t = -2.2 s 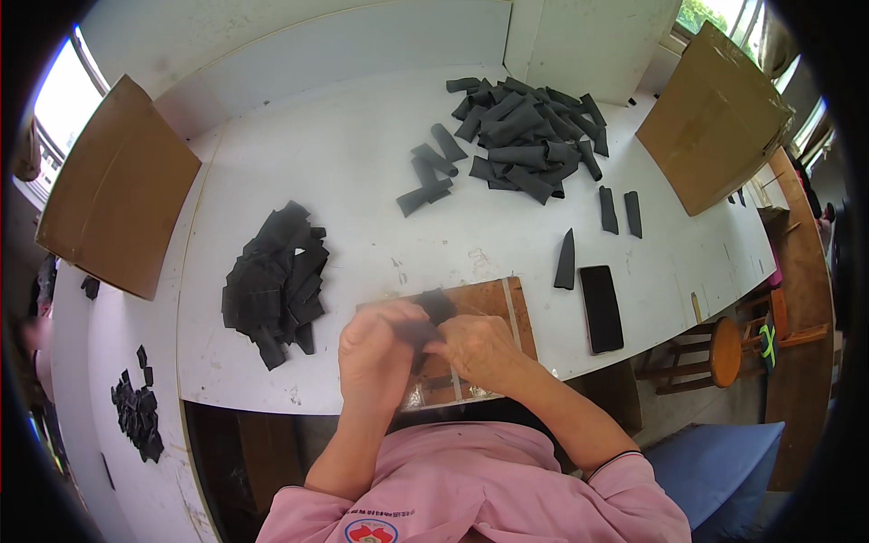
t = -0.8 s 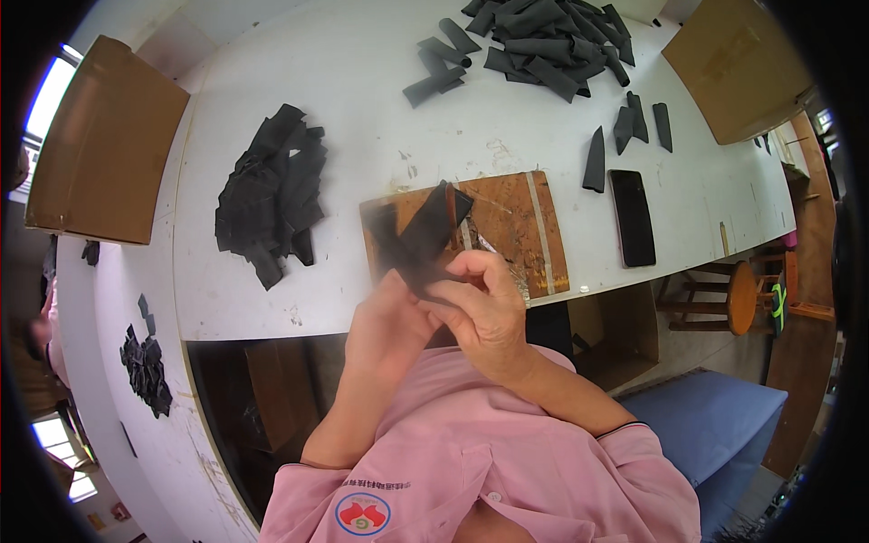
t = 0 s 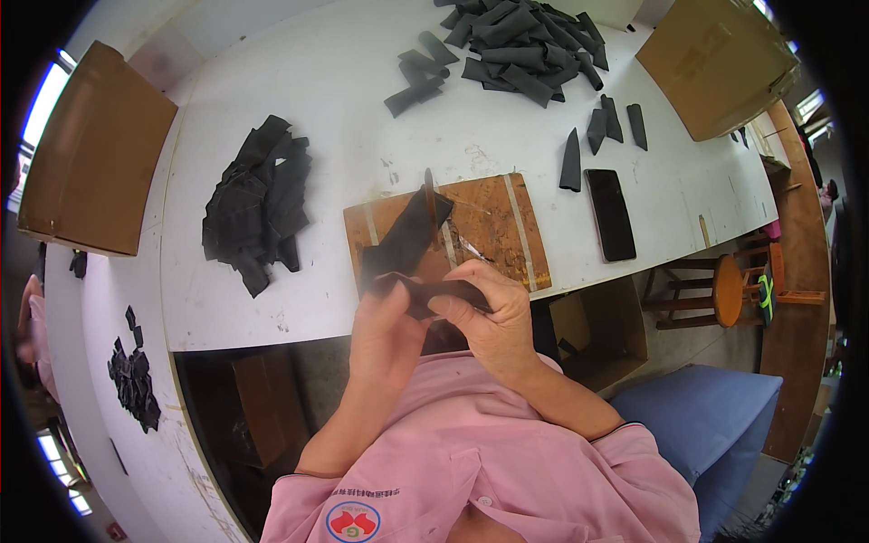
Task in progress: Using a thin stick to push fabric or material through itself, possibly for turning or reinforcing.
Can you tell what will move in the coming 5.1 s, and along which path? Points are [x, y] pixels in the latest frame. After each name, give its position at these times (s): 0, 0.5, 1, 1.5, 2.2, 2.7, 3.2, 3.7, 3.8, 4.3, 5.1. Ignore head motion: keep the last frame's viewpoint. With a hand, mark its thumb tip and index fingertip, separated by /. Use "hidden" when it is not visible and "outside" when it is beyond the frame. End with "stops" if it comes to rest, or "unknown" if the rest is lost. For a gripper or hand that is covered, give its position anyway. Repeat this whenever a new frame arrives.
black fabric sleeve: [432, 293] [445, 284] [444, 284] [422, 276] [421, 292] [436, 294] [437, 244] [441, 232] [438, 228] [382, 207] [422, 210]
left hand: [396, 288]/[402, 263] [411, 314]/[404, 298] [421, 294]/[424, 294] [417, 292]/[416, 289] [399, 294]/[399, 276] [422, 296]/[422, 284] [381, 221]/[398, 167] [413, 222]/[427, 196] [426, 227]/[424, 203] [365, 210]/[372, 206] [389, 190]/[405, 178]
right hand: [431, 303]/[436, 293] [455, 292]/[463, 288] [454, 310]/[458, 297] [438, 300]/[437, 290] [430, 294]/[429, 303] [447, 279]/[452, 284] [440, 168]/[450, 197] [433, 193]/[441, 221] [434, 201]/[440, 226] [424, 238]/[438, 213] [434, 230]/[454, 224]

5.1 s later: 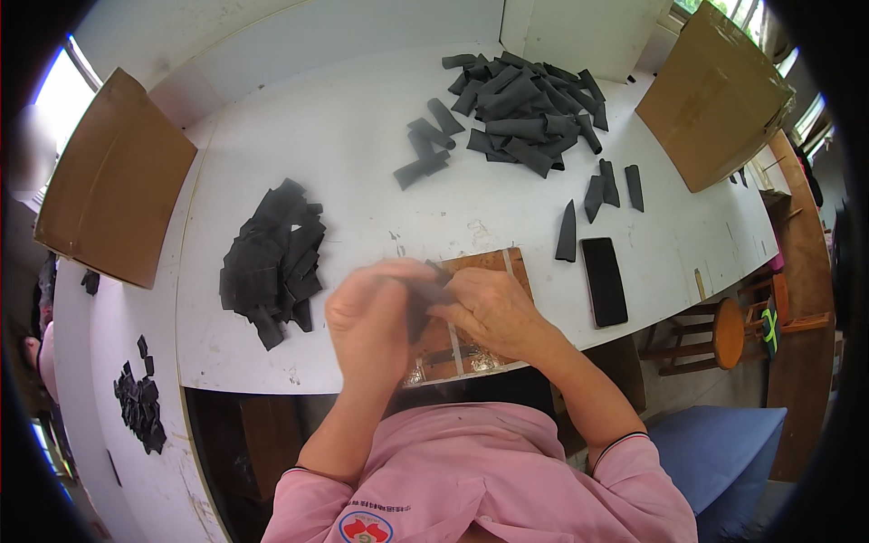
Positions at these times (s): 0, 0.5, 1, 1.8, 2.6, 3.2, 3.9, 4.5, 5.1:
black fabric sleeve: [426, 289] [543, 94] [547, 188] stops
black fabric sleeve: [384, 339] [384, 339] [381, 351] [423, 394] [412, 348] [396, 359] [396, 423] [412, 381] [399, 294]
left hand: [395, 288]/[409, 276] [372, 325]/[351, 312] [372, 340]/[363, 343] [405, 354]/[418, 350] [428, 363]/[424, 360] [417, 365]/[410, 343] [411, 439]/[422, 387] [435, 390]/[424, 354] [381, 268]/[416, 239]
right hand: [436, 309]/[454, 303] [482, 176]/[470, 204] [420, 366]/[433, 371] [442, 384]/[455, 379] [437, 370]/[440, 355] [437, 372]/[440, 378] [428, 421]/[432, 415] [434, 367]/[442, 370] [437, 252]/[446, 277]

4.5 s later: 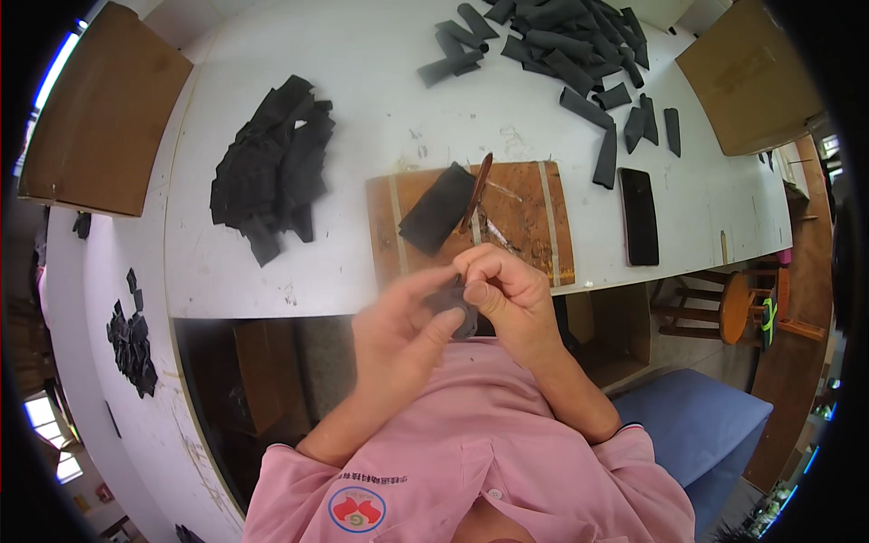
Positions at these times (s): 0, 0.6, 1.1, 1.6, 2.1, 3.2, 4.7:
black fabric sleeve: [455, 304] [462, 181] [451, 206] [457, 209] [453, 206] [474, 215] [526, 20]
left hand: [464, 317]/[451, 272] [411, 152]/[458, 122] [429, 195]/[437, 169] [442, 193]/[428, 156] [440, 210]/[435, 205] [498, 217]/[503, 200] [431, 181]/[417, 172]
right hand: [462, 289]/[471, 294] [489, 137]/[494, 171] [462, 182]/[466, 208] [467, 184]/[464, 205] [469, 229]/[495, 222] [469, 236]/[468, 224] [527, 54]/[521, 85]

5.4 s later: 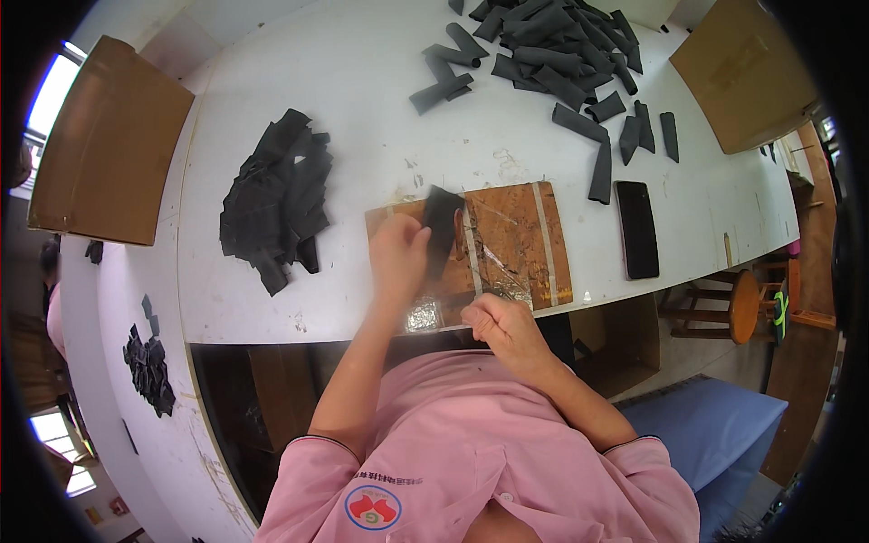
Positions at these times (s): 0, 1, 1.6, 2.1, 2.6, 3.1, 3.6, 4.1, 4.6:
black fabric sleeve: [439, 231] [448, 285] [440, 295] [441, 292] [435, 298] [464, 297] [473, 296] [475, 297] [475, 322]
left hand: [426, 236]/[416, 237] [448, 300]/[454, 303] [451, 297]/[437, 293] [436, 299]/[431, 293] [420, 301]/[420, 301] [429, 290]/[426, 285] [433, 287]/[421, 277] [436, 296]/[432, 271] [458, 301]/[453, 285]
right hand: [467, 313]/[473, 323] [456, 285]/[464, 289] [457, 296]/[474, 293] [471, 303]/[480, 308] [437, 340]/[450, 292] [441, 313]/[449, 287] [460, 279]/[463, 273] [463, 283]/[464, 297] [474, 290]/[479, 288]

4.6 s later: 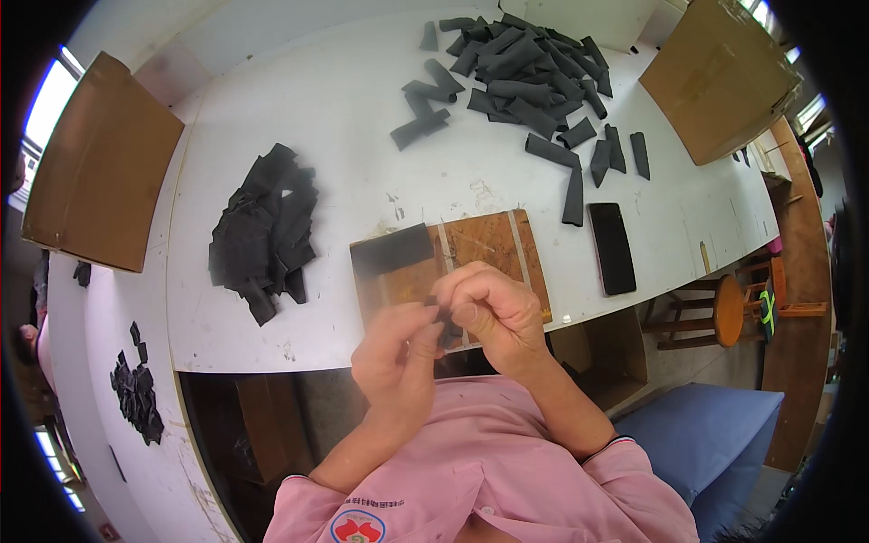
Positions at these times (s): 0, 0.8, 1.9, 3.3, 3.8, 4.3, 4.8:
black fabric sleeve: [445, 323] [428, 251] [431, 260] [417, 272] [524, 31] [493, 77] [493, 77]
black fabric sleeve: [392, 250] [392, 250] [392, 250] [392, 250] [410, 247] [424, 318] [435, 324]
left hand: [436, 323]/[431, 308] [394, 245]/[424, 208] [421, 268]/[419, 253] [365, 249]/[391, 247] [391, 240]/[386, 222] [403, 321]/[405, 308] [390, 325]/[403, 326]
right hand: [450, 311]/[456, 309] [443, 222]/[452, 252] [440, 278]/[460, 270] [430, 283]/[449, 275] [492, 77]/[501, 118] [416, 335]/[425, 310] [459, 332]/[457, 319]

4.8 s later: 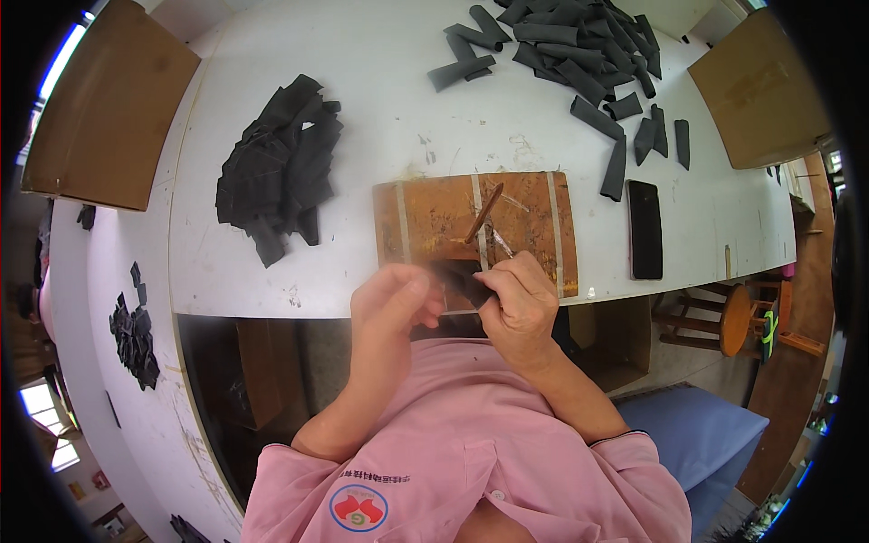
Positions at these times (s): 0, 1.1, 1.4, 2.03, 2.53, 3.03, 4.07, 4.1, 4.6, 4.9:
black fabric sleeve: [462, 282] [453, 265] [457, 262] [482, 278] [477, 204] [466, 224] [512, 209] [511, 208] [497, 220] [452, 202]
left hand: [415, 279]/[428, 281] [440, 291]/[441, 261] [440, 269]/[438, 248] [467, 263]/[468, 243] [438, 187]/[467, 171] [443, 201]/[458, 178] [520, 226]/[515, 211] [523, 227]/[519, 214] [485, 215]/[489, 194] [390, 180]/[410, 175]
right hand: [485, 293]/[486, 280] [468, 277]/[463, 273] [468, 263]/[468, 276] [494, 249]/[501, 249] [494, 178]/[491, 203] [475, 191]/[478, 216] [476, 240]/[478, 224] [477, 240]/[476, 225] [472, 240]/[489, 237] [467, 241]/[496, 236]

